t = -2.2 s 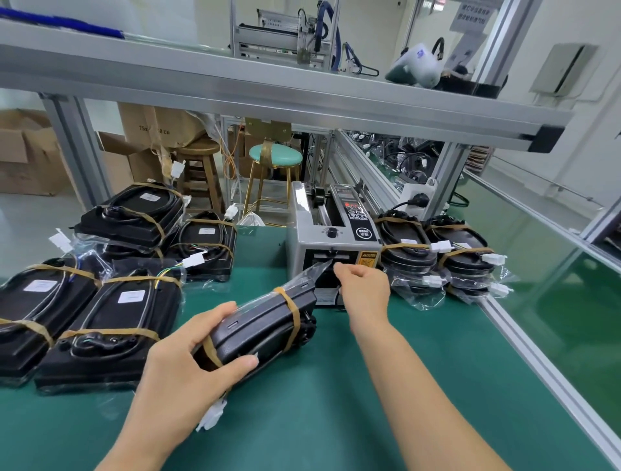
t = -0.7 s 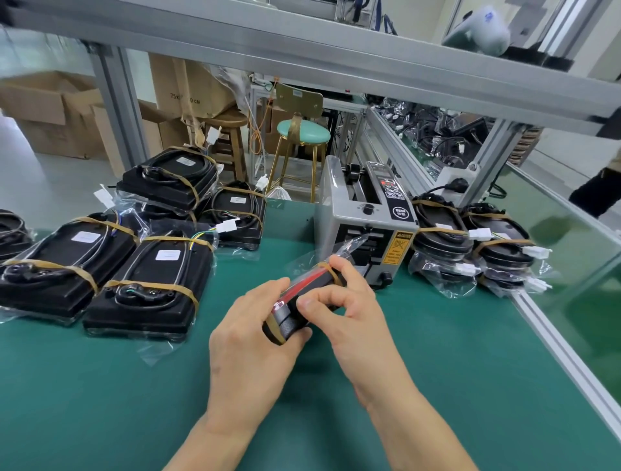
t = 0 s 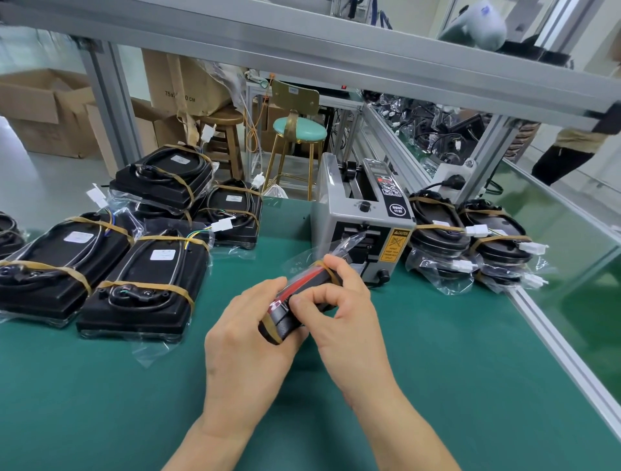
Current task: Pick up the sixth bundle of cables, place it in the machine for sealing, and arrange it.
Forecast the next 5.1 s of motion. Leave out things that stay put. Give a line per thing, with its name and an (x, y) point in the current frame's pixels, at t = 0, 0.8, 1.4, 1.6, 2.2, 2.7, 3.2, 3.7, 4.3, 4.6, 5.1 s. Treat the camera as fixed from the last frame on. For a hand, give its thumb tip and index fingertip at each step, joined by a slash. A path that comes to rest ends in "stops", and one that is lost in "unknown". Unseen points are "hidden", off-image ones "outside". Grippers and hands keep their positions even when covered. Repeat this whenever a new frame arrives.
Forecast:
black bagged unit with coiled cable and rubber bands: (296, 304) (299, 303) (301, 305) (293, 307) (302, 306) (309, 311) (310, 311) (313, 309) (298, 311) (296, 285) (282, 277)
left hand: (303, 331)/(286, 282) (293, 326)/(284, 280) (333, 322)/(332, 240) (322, 299)/(315, 237) (325, 313)/(326, 262) (338, 308)/(333, 272) (339, 308)/(333, 273) (339, 310)/(333, 275) (327, 302)/(323, 250) (265, 302)/(267, 230) (286, 312)/(280, 243)
right hand: (289, 300)/(289, 316) (276, 314)/(305, 267) (318, 263)/(312, 276) (366, 252)/(360, 272) (366, 238)/(365, 242) (342, 278)/(346, 291) (339, 284)/(344, 301) (348, 280)/(360, 270) (333, 300)/(354, 247) (320, 307)/(329, 240) (321, 291)/(323, 232)

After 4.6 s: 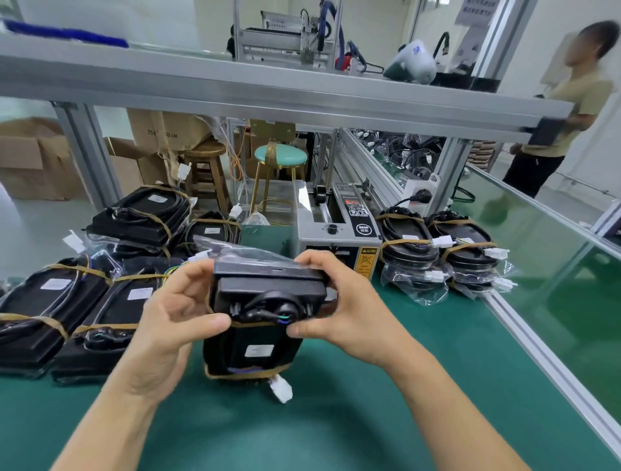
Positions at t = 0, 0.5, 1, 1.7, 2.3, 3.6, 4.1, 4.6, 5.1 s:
black bagged unit with coiled cable and rubber bands: (262, 313) (250, 306) (264, 306) (266, 298) (267, 299) (270, 299) (271, 301) (243, 317) (274, 325)
left hand: (232, 333)/(229, 263) (251, 341)/(242, 274) (275, 341)/(268, 288) (283, 328)/(272, 279) (286, 326)/(271, 276) (292, 325)/(273, 278) (287, 332)/(274, 284) (226, 340)/(213, 280) (250, 359)/(245, 290)
right hand: (289, 332)/(291, 266) (293, 315)/(290, 258) (335, 256)/(336, 263) (289, 282)/(288, 289) (280, 286)/(277, 290) (280, 289)/(276, 296) (283, 278)/(307, 259) (278, 321)/(294, 255) (296, 338)/(283, 301)

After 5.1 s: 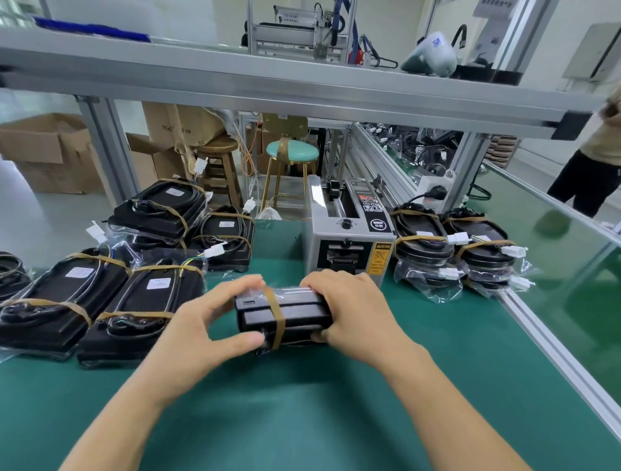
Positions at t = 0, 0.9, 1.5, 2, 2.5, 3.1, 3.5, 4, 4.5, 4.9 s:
black bagged unit with coiled cable and rubber bands: (288, 317) (268, 314) (264, 324) (266, 326) (265, 329) (265, 327) (266, 326) (263, 326) (266, 324) (266, 317)
left hand: (266, 349)/(262, 281) (258, 357)/(238, 305) (272, 357)/(256, 308) (281, 353)/(260, 310) (278, 355)/(259, 310) (282, 353)/(261, 310) (283, 352)/(260, 308) (278, 356)/(258, 312) (270, 355)/(261, 310) (263, 356)/(262, 311)
right hand: (309, 330)/(298, 293) (347, 253)/(349, 257) (279, 300)/(277, 304) (260, 328)/(258, 331) (257, 329)/(255, 335) (260, 325)/(257, 334) (261, 327)/(261, 335) (259, 332)/(268, 319) (262, 348)/(259, 335) (265, 350)/(245, 344)

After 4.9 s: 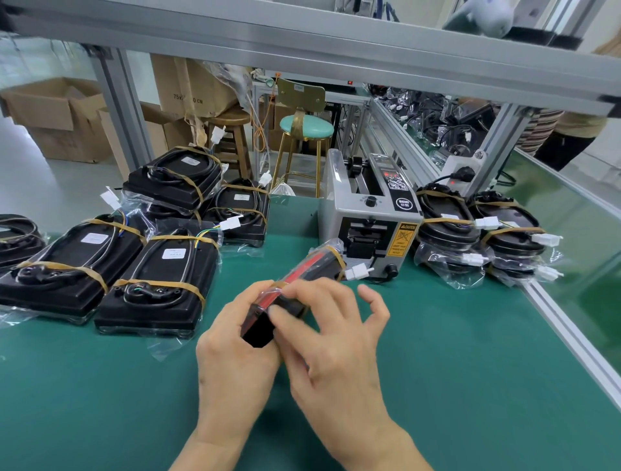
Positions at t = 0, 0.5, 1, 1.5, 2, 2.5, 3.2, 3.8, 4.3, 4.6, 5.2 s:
black bagged unit with coiled cable and rubber bands: (288, 293) (282, 302) (304, 303) (304, 306) (294, 305) (297, 311) (307, 301) stops
left hand: (282, 333)/(284, 287) (288, 345)/(270, 293) (310, 316)/(315, 278) (318, 297)/(319, 274) (303, 277)/(309, 273) (300, 257)/(301, 255) (316, 309)/(314, 287) (312, 316)/(312, 276) (314, 311)/(309, 276) (312, 316)/(309, 282) (311, 313)/(311, 277)
right hand: (287, 327)/(267, 320) (313, 307)/(299, 279) (317, 299)/(308, 272) (339, 289)/(329, 273) (333, 266)/(336, 276) (313, 279)/(314, 279) (383, 258)/(376, 273) (368, 234)/(374, 237) (332, 278)/(326, 281) (327, 280)/(321, 284) (322, 281)/(318, 284)

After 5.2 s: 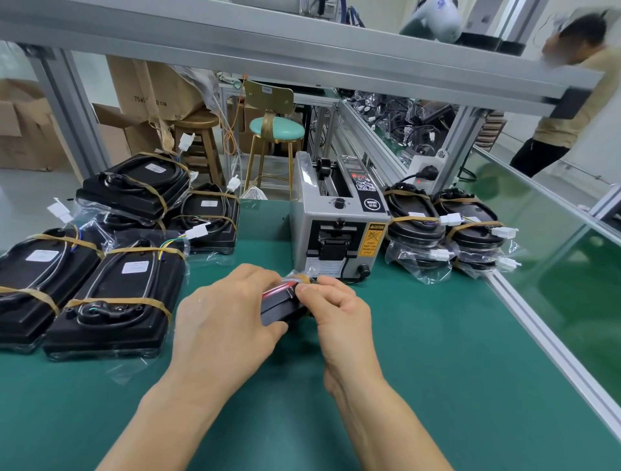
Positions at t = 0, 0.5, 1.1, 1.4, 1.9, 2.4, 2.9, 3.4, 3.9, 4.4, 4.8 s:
left hand: (283, 320)/(281, 283) (281, 322)/(299, 291) (282, 320)/(279, 296) (283, 322)/(280, 298) (281, 324)/(275, 301) (277, 345)/(295, 309) (278, 340)/(288, 308) (283, 275)/(290, 266) (276, 263)/(276, 266) (280, 261)/(281, 267) (272, 325)/(273, 253)
right hand: (292, 286)/(288, 290) (291, 286)/(288, 292) (295, 291)/(290, 292) (297, 291)/(292, 290) (294, 289)/(289, 289) (292, 293)/(289, 297) (312, 288)/(315, 283) (296, 292)/(302, 269) (296, 288)/(301, 276) (287, 279)/(289, 280) (297, 262)/(286, 274)

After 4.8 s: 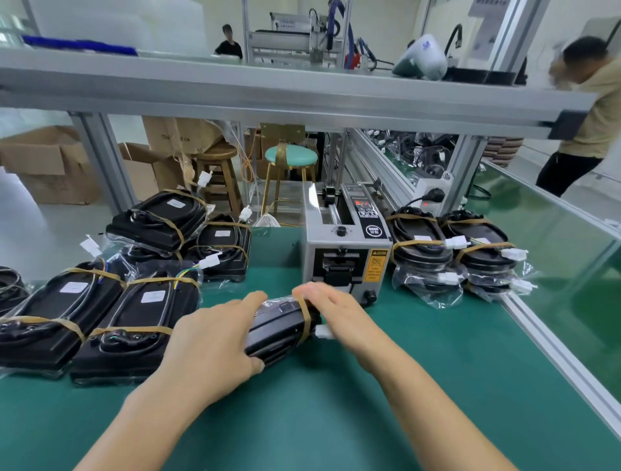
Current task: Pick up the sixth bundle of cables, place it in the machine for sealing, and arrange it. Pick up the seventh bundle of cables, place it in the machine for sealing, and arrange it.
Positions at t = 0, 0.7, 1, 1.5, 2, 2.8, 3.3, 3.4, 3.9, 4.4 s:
black bagged unit with coiled cable and rubber bands: (269, 332) (251, 288) (215, 271) (203, 260) (114, 185) (129, 199) (145, 197) (143, 197) (141, 196) (139, 188)
left hand: (275, 353)/(276, 282) (230, 323)/(242, 297) (199, 318)/(222, 285) (170, 316)/(179, 256) (87, 178)/(92, 186) (105, 192)/(104, 208) (126, 194)/(120, 209) (122, 195)/(114, 208) (119, 194)/(108, 195) (205, 253)/(189, 239)
right hand: (300, 290)/(290, 302) (256, 311)/(277, 260) (208, 331)/(240, 243) (209, 325)/(250, 237) (179, 236)/(205, 199) (274, 344)/(271, 318) (271, 346)/(269, 329) (269, 342)/(268, 326) (286, 332)/(284, 309) (409, 251)/(425, 219)

